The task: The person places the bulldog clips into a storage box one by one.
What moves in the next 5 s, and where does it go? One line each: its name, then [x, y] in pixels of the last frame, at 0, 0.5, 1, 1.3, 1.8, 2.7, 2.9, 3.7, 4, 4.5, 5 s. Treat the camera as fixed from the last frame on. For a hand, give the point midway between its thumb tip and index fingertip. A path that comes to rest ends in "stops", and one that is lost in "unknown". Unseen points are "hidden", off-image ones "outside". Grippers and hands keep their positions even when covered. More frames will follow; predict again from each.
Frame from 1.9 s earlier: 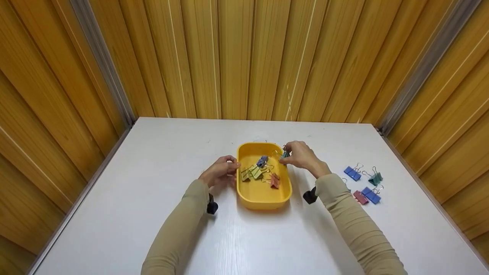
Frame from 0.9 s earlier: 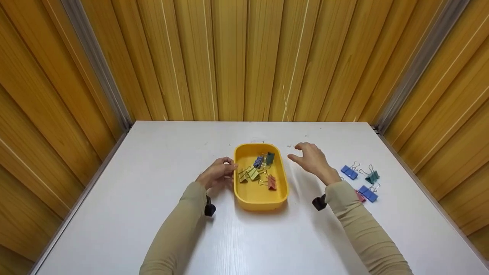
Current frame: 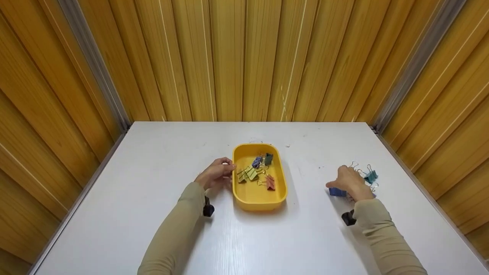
blue bulldog clip: [337, 192] [335, 189] [332, 185] [327, 179] [318, 170] [297, 163] [290, 163] [271, 167] [270, 173] stops
right hand: [337, 185] [338, 184] [336, 179] [330, 171] [321, 163] [298, 156] [291, 156] [270, 161] [278, 156] [332, 156] [356, 178]

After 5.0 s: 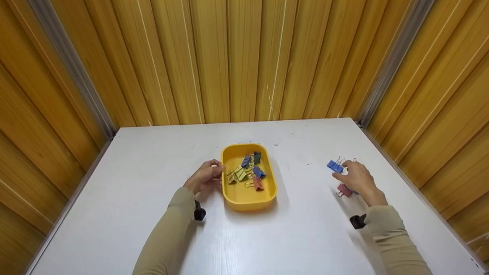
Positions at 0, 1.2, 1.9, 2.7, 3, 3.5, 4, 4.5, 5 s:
red bulldog clip: [345, 190] hidden [327, 174] [303, 160] [293, 156] [276, 156] [265, 157] [259, 162] [261, 176]
right hand: [343, 172] [339, 190] [329, 174] [306, 161] [296, 158] [279, 158] [268, 159] [261, 162] [260, 164]

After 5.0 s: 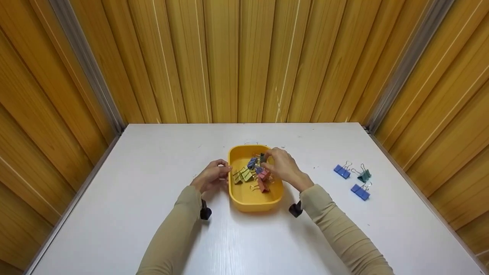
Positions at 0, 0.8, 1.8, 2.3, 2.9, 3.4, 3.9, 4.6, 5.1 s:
blue bulldog clip: [360, 192] hidden [355, 191] [351, 193] [347, 191] [340, 180] [329, 170] [304, 163] [285, 160]
right hand: [267, 165] [352, 171] [364, 190] [356, 189] [353, 187] [345, 176] [334, 165] [308, 158] [288, 156]

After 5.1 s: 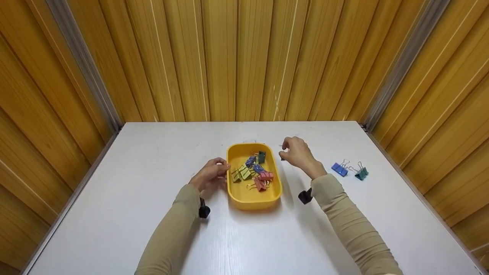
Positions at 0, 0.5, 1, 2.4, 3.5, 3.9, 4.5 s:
blue bulldog clip: [283, 158] [268, 161] [265, 171] stops
green bulldog clip: [361, 173] [361, 173] [361, 173] [362, 171] [361, 165] [359, 159] [344, 156]
right hand: [286, 154] [271, 158] [282, 148] [363, 171] [361, 165] [360, 159] [345, 155]

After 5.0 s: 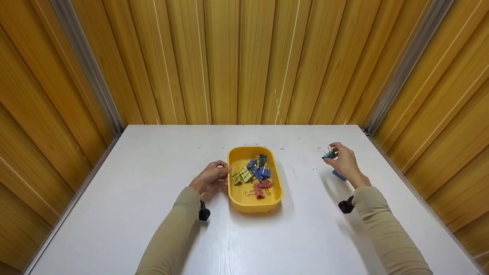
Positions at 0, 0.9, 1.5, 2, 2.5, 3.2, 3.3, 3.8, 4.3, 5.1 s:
green bulldog clip: [329, 155] [310, 154] [295, 154] [280, 159] [263, 182] stops
blue bulldog clip: [338, 175] [338, 175] [338, 175] [338, 175] [338, 175] [337, 172] [336, 172] [331, 174] [331, 172] [323, 160]
right hand: [332, 155] [311, 154] [297, 155] [280, 159] [293, 156] [346, 168] [346, 167] [336, 166] [338, 168] [327, 157]

